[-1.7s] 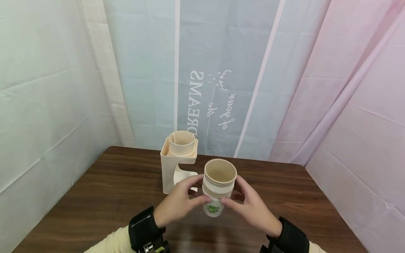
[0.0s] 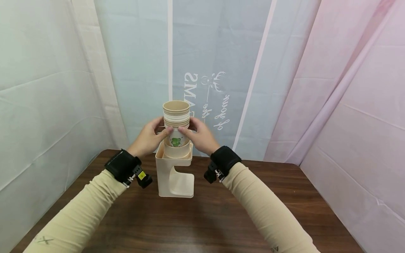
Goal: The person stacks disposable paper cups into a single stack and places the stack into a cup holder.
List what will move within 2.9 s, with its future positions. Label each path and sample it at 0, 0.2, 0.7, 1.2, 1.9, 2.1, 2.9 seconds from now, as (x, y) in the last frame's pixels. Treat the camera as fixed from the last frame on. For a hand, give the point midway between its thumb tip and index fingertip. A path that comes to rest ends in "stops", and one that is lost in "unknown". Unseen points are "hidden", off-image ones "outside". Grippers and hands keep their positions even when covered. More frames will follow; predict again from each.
stack of disposable paper cups: (177, 122) (178, 126) (177, 131) (177, 135) (178, 137) (177, 138) hidden
left hand: (172, 121) (173, 126) (174, 133) (173, 137) (171, 124) (171, 126) unknown
right hand: (181, 123) (182, 127) (182, 134) (181, 139) (188, 124) (186, 126) unknown

